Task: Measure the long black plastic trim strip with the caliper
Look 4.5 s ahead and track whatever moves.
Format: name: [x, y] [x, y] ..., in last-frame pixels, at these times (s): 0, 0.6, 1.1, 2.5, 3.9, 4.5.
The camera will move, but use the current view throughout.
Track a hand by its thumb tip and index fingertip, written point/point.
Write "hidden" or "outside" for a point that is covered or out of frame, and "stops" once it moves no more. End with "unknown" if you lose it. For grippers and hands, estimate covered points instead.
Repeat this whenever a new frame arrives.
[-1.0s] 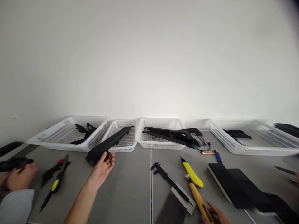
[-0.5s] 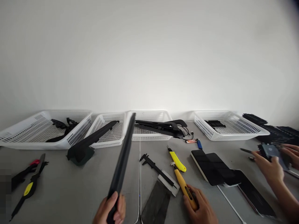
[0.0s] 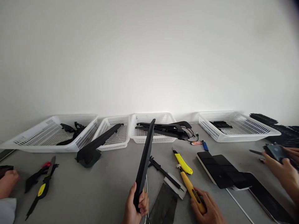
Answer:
long black plastic trim strip: [145, 163] [142, 165] [146, 166] [139, 178] [145, 179] [145, 179]
left hand: [136, 183]/[139, 203] [135, 178]/[146, 187] [143, 180]/[147, 184] [138, 183]/[144, 181] [143, 180]/[151, 178] [143, 180]/[150, 180]

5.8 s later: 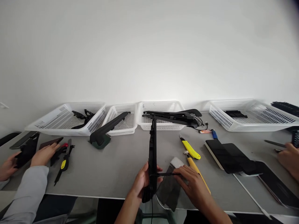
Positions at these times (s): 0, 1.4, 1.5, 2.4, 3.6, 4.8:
black caliper: [165, 174] [165, 173] [165, 173] [164, 172] [166, 155] [164, 151]
right hand: [175, 175]/[174, 178] [167, 176]/[166, 171] [169, 175]/[167, 171] [169, 175]/[166, 170] [168, 155]/[167, 152] [166, 154]/[163, 148]

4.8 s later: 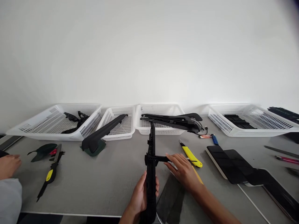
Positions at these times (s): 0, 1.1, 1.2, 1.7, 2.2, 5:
long black plastic trim strip: [151, 172] [164, 186] [164, 185] [164, 188] [167, 191] hidden
black caliper: [164, 159] [178, 153] [179, 153] [180, 157] [183, 163] hidden
left hand: [147, 170]/[155, 177] [167, 179]/[171, 177] [169, 178]/[171, 174] [170, 183]/[169, 176] [171, 190]/[171, 182] unknown
right hand: [166, 163]/[164, 156] [181, 156]/[180, 148] [182, 157]/[180, 149] [186, 161]/[183, 153] [189, 166]/[186, 157] unknown

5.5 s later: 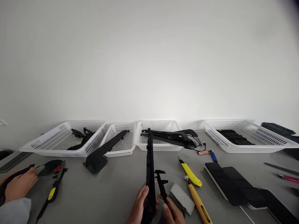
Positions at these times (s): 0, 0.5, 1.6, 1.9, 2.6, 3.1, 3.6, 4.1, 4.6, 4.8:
long black plastic trim strip: [150, 177] [151, 176] [151, 177] [153, 178] [156, 180] [157, 179] stops
black caliper: hidden hidden [161, 196] [163, 199] [171, 195] [173, 198] stops
left hand: [148, 185]/[154, 183] [149, 185]/[157, 186] [149, 186]/[158, 191] [149, 186]/[159, 188] [152, 189]/[158, 200] [153, 192]/[161, 200] [152, 191]/[162, 194] stops

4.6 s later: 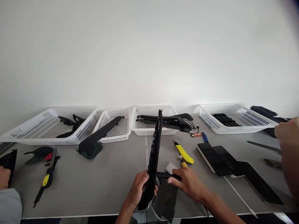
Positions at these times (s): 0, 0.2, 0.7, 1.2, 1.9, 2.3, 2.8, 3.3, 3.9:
right hand: [167, 179]/[180, 183] [166, 178]/[180, 183] [167, 177]/[178, 184] [167, 177]/[177, 186] stops

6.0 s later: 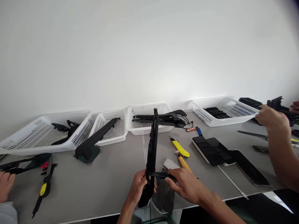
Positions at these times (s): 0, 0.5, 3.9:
long black plastic trim strip: [151, 157] [151, 157] [140, 162]
black caliper: [165, 176] [165, 176] [160, 152]
left hand: [152, 173]/[158, 171] [151, 173]/[157, 170] [140, 174]/[143, 171]
right hand: [165, 178]/[174, 185] [165, 180]/[173, 186] [160, 154]/[163, 148]

